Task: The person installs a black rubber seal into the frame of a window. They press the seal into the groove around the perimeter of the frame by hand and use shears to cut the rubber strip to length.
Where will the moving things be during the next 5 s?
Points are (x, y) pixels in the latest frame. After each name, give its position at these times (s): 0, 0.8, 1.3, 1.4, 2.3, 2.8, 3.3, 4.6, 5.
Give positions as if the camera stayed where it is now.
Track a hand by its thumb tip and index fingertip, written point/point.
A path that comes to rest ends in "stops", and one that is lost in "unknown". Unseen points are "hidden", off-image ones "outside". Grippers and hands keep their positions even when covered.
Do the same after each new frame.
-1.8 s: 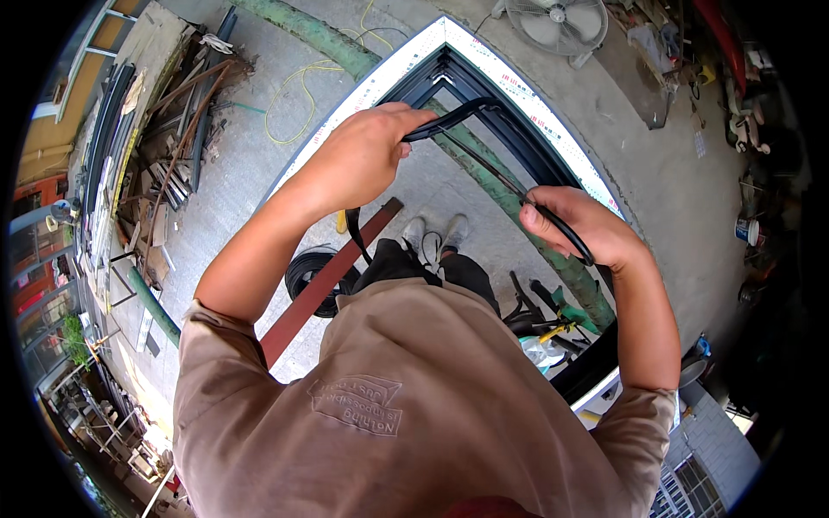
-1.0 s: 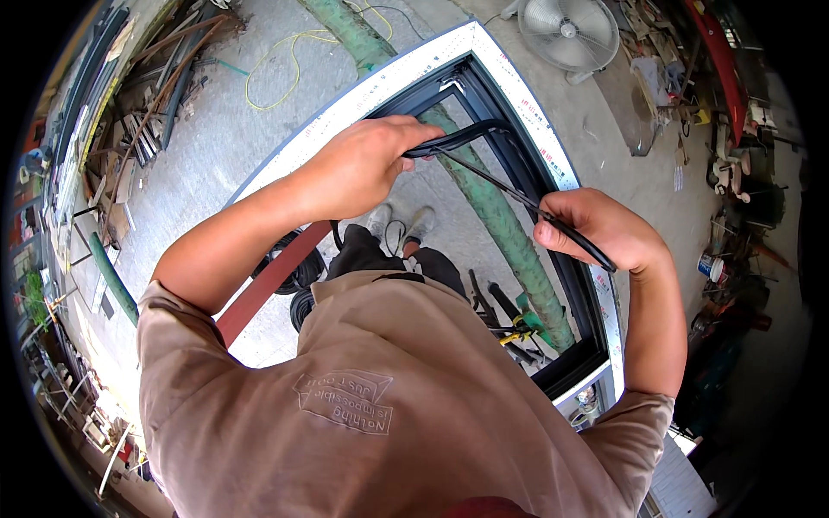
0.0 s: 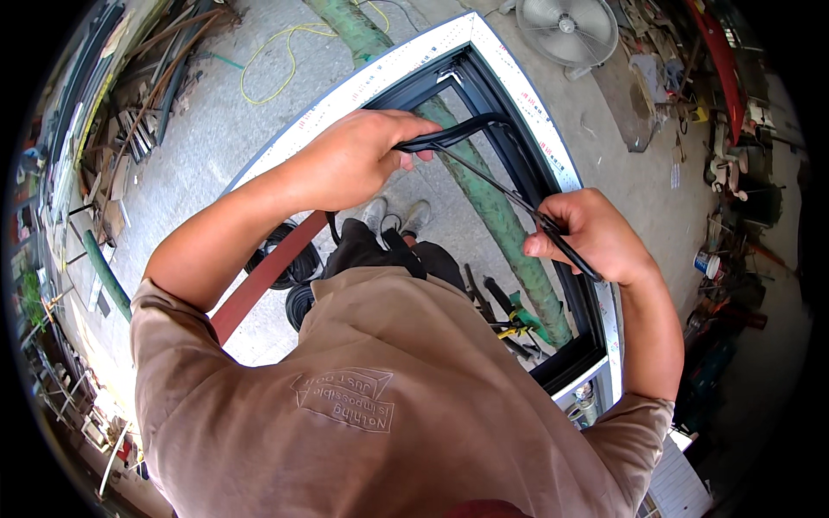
black rubber seal strip: (417, 144) (420, 139) (422, 137) (422, 136) (397, 114) (406, 111) (445, 88) (463, 78) (455, 82)
large black-handled shears: (531, 211) (494, 157) (470, 176) (472, 187) (605, 364) (614, 369) stops
left hand: (405, 159)/(436, 131) (414, 159)/(442, 130) (419, 157)/(446, 126) (419, 161)/(444, 131) (395, 133)/(419, 104) (408, 127)/(423, 92) (440, 104)/(442, 80) (453, 92)/(450, 81) (451, 101)/(444, 78)
right hand: (515, 251)/(543, 246) (439, 152)/(458, 163) (417, 173)/(443, 178) (422, 190)/(446, 197) (587, 367)/(603, 368) (561, 276)/(601, 253) (484, 102)/(520, 65) (476, 80)/(517, 69) (473, 83)/(512, 71)

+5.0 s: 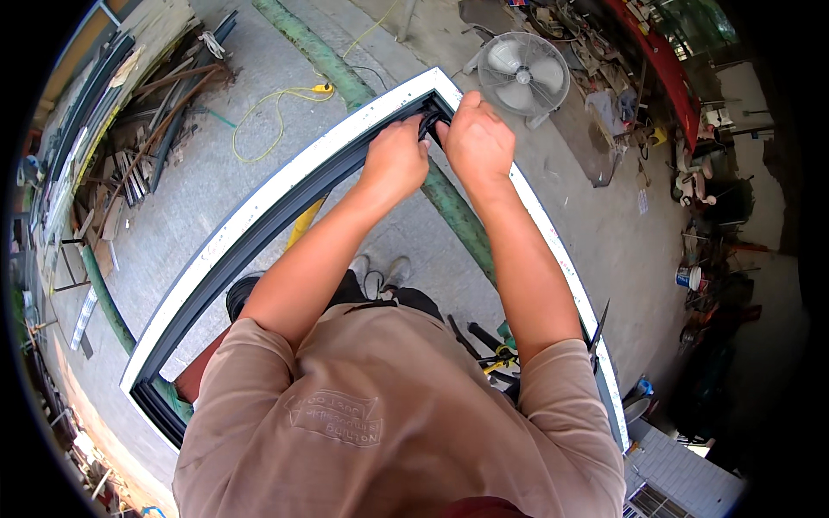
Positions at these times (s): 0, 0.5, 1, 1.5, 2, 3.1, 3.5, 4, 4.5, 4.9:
black rubber seal strip: (425, 126) (408, 138) (401, 131) (403, 125) (407, 121) (410, 126) stops
left hand: (423, 141)/(416, 124) (410, 154)/(396, 152) (399, 141)/(386, 135) (401, 135)/(392, 129) (405, 129)/(396, 126) (413, 136)/(402, 119) stops

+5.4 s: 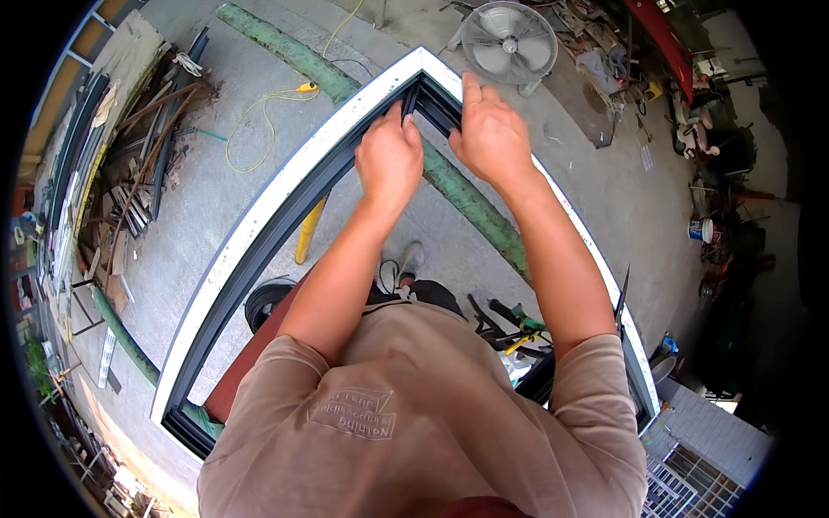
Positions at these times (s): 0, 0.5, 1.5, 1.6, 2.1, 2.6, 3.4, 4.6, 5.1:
black rubber seal strip: (408, 105) (404, 105) (384, 121) (366, 151) (361, 147) (361, 143) (349, 129) (353, 110) (347, 113)
left hand: (409, 118)/(396, 104) (405, 117)/(394, 102) (385, 130)/(371, 126) (373, 138)/(363, 129) (388, 88)/(361, 71) (383, 86)/(352, 73) (362, 89)/(351, 53) (356, 79)/(363, 52) (360, 82)/(359, 52)
right hand: (461, 127)/(475, 76) (454, 128)/(469, 79) (363, 181)/(364, 187) (360, 178)/(364, 183) (346, 170)/(354, 179) (342, 169)/(348, 177) (331, 162)/(346, 138) (343, 149)/(364, 116) (333, 143)/(353, 113)

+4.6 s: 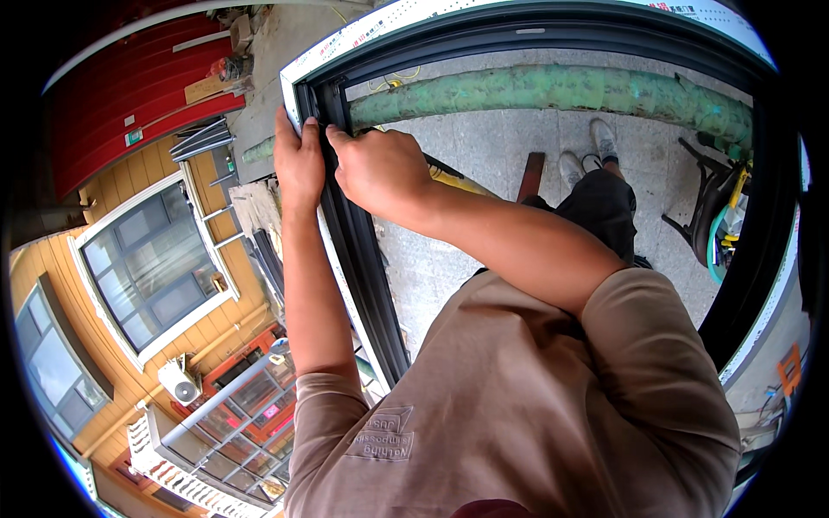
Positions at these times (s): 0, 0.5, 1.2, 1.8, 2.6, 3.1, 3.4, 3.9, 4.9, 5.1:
black rubber seal strip: (332, 136) (334, 140) (335, 140) (347, 131) (399, 190) (392, 197) (390, 201) (398, 205) (370, 212) (377, 208)
left hand: (309, 120)/(295, 102) (311, 120)/(291, 108) (316, 119)/(288, 111) (326, 121)/(294, 109) (346, 108)/(301, 98) (350, 113)/(295, 100) (347, 121)/(302, 107) (427, 228)/(409, 221) (382, 227)/(380, 215) (375, 228)/(384, 219)
right hand: (348, 168)/(337, 132) (346, 168)/(336, 135) (342, 166)/(333, 117) (350, 162)/(344, 113) (360, 161)/(362, 123) (365, 173)/(374, 158) (362, 173)/(368, 160) (360, 168)/(372, 152) (312, 101)/(312, 84) (314, 86)/(279, 80)

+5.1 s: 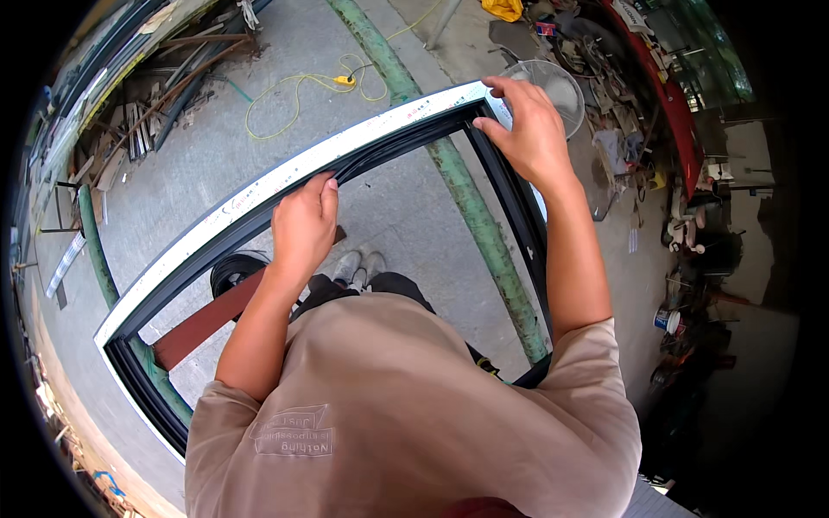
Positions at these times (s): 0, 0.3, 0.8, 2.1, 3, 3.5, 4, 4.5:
left hand: (332, 181)/(330, 178) (328, 179)/(327, 179) (329, 180)/(327, 185) (332, 183)/(329, 179) (319, 181)/(316, 181) (313, 179)/(310, 187) stops
right hand: (484, 119)/(492, 86) (438, 132)/(427, 84) (420, 129)/(418, 95) (398, 145)/(390, 106) (371, 160)/(378, 111) (351, 166)/(364, 115) (421, 126)/(409, 91) (414, 129)/(409, 93)

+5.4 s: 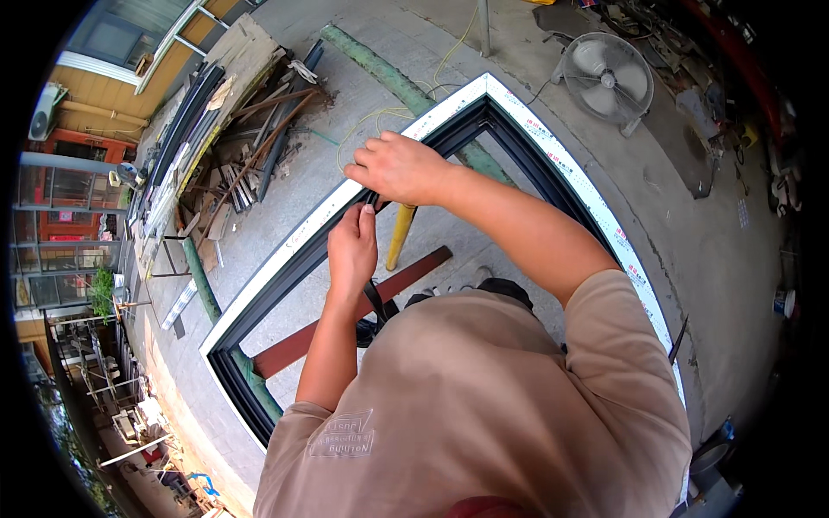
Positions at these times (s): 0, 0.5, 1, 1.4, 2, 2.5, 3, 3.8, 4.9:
black rubber seal strip: (369, 201) (355, 238) (339, 230) (346, 227) stops
left hand: (369, 208)/(370, 212) (356, 270)/(345, 258) (324, 241)/(325, 254) (332, 238)/(333, 248) (336, 237)/(338, 244) (338, 237)/(342, 247) (337, 234)/(340, 246) (336, 232)/(340, 246) (340, 228)/(346, 243)
right hand: (375, 195)/(358, 172) (382, 200)/(366, 174) (381, 212)/(359, 172) (392, 197)/(365, 167) (381, 194)/(367, 164) (377, 199)/(370, 164) (394, 191)/(371, 159) (364, 213)/(364, 174) (356, 222)/(336, 186)

